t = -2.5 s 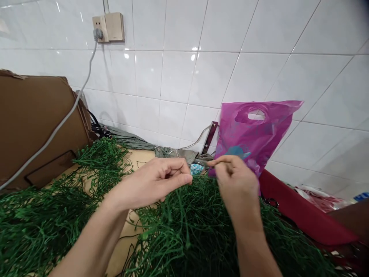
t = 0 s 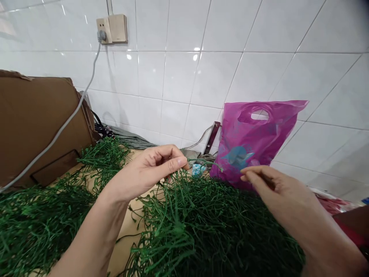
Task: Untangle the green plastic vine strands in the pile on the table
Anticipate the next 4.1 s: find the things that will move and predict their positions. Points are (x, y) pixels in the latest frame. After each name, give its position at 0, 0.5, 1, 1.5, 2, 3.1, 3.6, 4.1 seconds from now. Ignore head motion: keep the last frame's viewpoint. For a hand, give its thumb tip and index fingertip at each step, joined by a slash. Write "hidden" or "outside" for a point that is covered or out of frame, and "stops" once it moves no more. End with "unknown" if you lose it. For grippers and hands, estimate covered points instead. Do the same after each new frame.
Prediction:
green plastic vine sprig: (178, 185) (181, 185) (179, 185) (186, 184) (192, 178) (168, 180) (179, 180) (175, 184)
left hand: (187, 158)/(182, 171) (192, 163)/(187, 169) (192, 168)/(186, 171) (196, 174)/(193, 174) (198, 172)/(196, 172) (188, 163)/(182, 169) (191, 164)/(185, 168) (187, 169)/(182, 173)
right hand: (245, 170)/(241, 174) (187, 171)/(182, 170) (188, 172)/(183, 172) (202, 172)/(196, 170) (207, 166)/(202, 166) (241, 171)/(239, 172) (192, 168)/(184, 169) (222, 172)/(219, 180)

